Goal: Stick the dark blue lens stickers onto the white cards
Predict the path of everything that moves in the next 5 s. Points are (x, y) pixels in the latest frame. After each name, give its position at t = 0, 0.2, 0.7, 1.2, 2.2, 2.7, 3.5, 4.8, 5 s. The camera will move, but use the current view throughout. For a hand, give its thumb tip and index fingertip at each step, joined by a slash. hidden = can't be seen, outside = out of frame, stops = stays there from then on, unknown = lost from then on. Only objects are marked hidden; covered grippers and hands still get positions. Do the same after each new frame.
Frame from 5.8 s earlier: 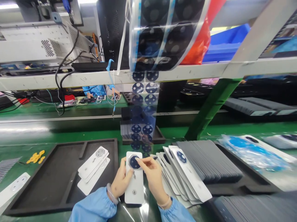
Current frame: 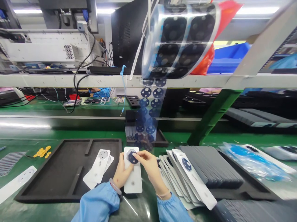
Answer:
white phone back card: (133, 171) (133, 172) (134, 173) (134, 173) (134, 174) (134, 174) (133, 175) (188, 169) (194, 175)
dark blue lens sticker: (133, 157) (134, 158) (135, 158) (134, 158) (135, 158) (135, 158) (135, 161) (185, 160) (188, 162)
left hand: (134, 161)/(129, 154) (134, 162)/(130, 153) (134, 164)/(131, 153) (135, 164)/(132, 154) (135, 165)/(132, 154) (134, 166)/(132, 154) (135, 163)/(130, 156) (110, 154)/(99, 153) (110, 156)/(98, 156)
right hand: (133, 154)/(136, 155) (135, 154)/(138, 157) (135, 155)/(138, 157) (135, 155)/(137, 157) (136, 155)/(138, 157) (136, 155)/(138, 157) (134, 155)/(140, 147) (184, 166)/(185, 162) (166, 163)/(168, 154)

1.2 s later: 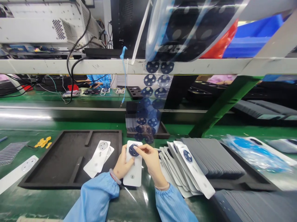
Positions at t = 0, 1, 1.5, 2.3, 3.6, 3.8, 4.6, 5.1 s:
white phone back card: (133, 165) (134, 165) (134, 165) (133, 167) (188, 160) (195, 166) stops
white phone back card: (97, 158) (97, 158) (97, 158) (97, 158) (99, 154) (98, 154) (125, 168) (126, 170)
dark blue lens sticker: (134, 150) (135, 150) (135, 150) (135, 152) (186, 151) (189, 154) stops
left hand: (135, 156)/(132, 146) (135, 157)/(132, 146) (134, 157)/(132, 146) (135, 154)/(130, 148) (110, 146)/(99, 144) (110, 147)/(98, 147) (125, 145)/(131, 145) (129, 148)/(135, 151)
right hand: (135, 147)/(137, 149) (135, 147)/(138, 149) (136, 147)/(138, 149) (134, 147)/(140, 139) (185, 157)/(186, 153) (167, 155)/(169, 146) (145, 149)/(150, 138) (145, 157)/(136, 151)

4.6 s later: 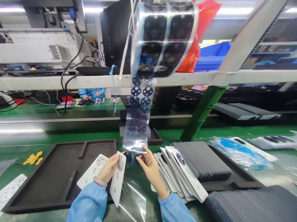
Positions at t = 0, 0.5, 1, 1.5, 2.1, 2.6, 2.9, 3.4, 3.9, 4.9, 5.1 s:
white phone back card: (118, 178) (119, 180) (117, 167) (134, 180) (133, 179) (133, 180) (134, 180) (133, 177) (134, 182) stops
dark blue lens sticker: (128, 157) (130, 159) (127, 169) (133, 162) (131, 163) (131, 163) (131, 163) (131, 162) (133, 165) (134, 167) (135, 168)
left hand: (119, 154)/(125, 154) (122, 157)/(129, 160) (113, 151)/(115, 149) (133, 166)/(132, 155) (132, 167)/(131, 154) (133, 169)/(131, 155) (133, 169)/(131, 155) (131, 163)/(132, 157) (137, 170)/(134, 160) (137, 174)/(135, 160) (138, 175)/(135, 160)
right hand: (138, 157)/(143, 145) (138, 165)/(129, 160) (130, 167)/(133, 168) (136, 160)/(138, 162) (135, 162)/(137, 165) (135, 162)/(137, 165) (135, 162)/(137, 165) (134, 162)/(142, 153) (137, 158)/(136, 159) (132, 171)/(133, 158) (134, 174)/(134, 159)

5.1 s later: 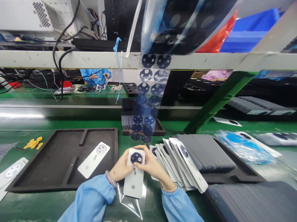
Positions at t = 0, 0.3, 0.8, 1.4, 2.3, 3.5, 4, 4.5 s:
white phone back card: (134, 174) (135, 172) (154, 158) (184, 160) (188, 163) stops
white phone back card: (94, 160) (94, 160) (94, 160) (94, 156) (118, 159) (119, 152) (129, 162) (131, 165)
dark blue lens sticker: (136, 158) (136, 156) (151, 145) (182, 150) stops
dark blue lens sticker: hidden hidden hidden (144, 148) (140, 146) (138, 155) (128, 150) (130, 151)
left hand: (139, 166)/(137, 150) (137, 164)/(134, 147) (125, 150)/(122, 140) (103, 149)/(93, 147) (120, 145)/(122, 144) (115, 142)/(116, 140) (122, 149)/(127, 146) (124, 151)/(128, 147)
right hand: (135, 164)/(136, 149) (139, 160)/(140, 143) (155, 170)/(160, 150) (188, 167)/(182, 156) (138, 153)/(141, 138) (137, 157)/(139, 158) (128, 150)/(130, 151) (130, 151)/(131, 152)

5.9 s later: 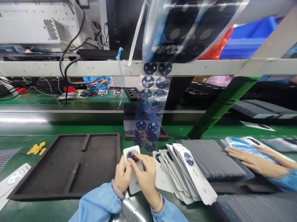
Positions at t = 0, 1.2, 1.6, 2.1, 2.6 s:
white phone back card: (135, 170) (140, 176) (144, 170) (206, 164) (208, 164)
dark blue lens sticker: (133, 157) (134, 158) (137, 157) (190, 157) (193, 159)
left hand: (131, 160)/(133, 156) (133, 157)/(133, 152) (134, 159)/(135, 152) (135, 164)/(146, 164) (138, 165)/(149, 166)
right hand: (132, 158)/(133, 157) (135, 153)/(136, 150) (131, 180)/(142, 154) (189, 169)/(190, 156) (186, 169)/(192, 155)

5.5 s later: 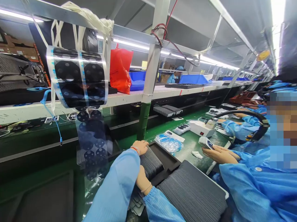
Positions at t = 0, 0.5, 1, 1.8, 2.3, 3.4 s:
bunch of grey-edged cards: (143, 152) (107, 153) (104, 151) (102, 147) (104, 149) (106, 150)
bunch of grey-edged cards: hidden (133, 162) (118, 145) (112, 143) (114, 145) (113, 147)
left hand: (147, 149)/(147, 145) (116, 150)/(116, 146) (110, 152)/(109, 148) (104, 139)/(101, 138) (105, 137)/(101, 137) (107, 138)/(105, 136)

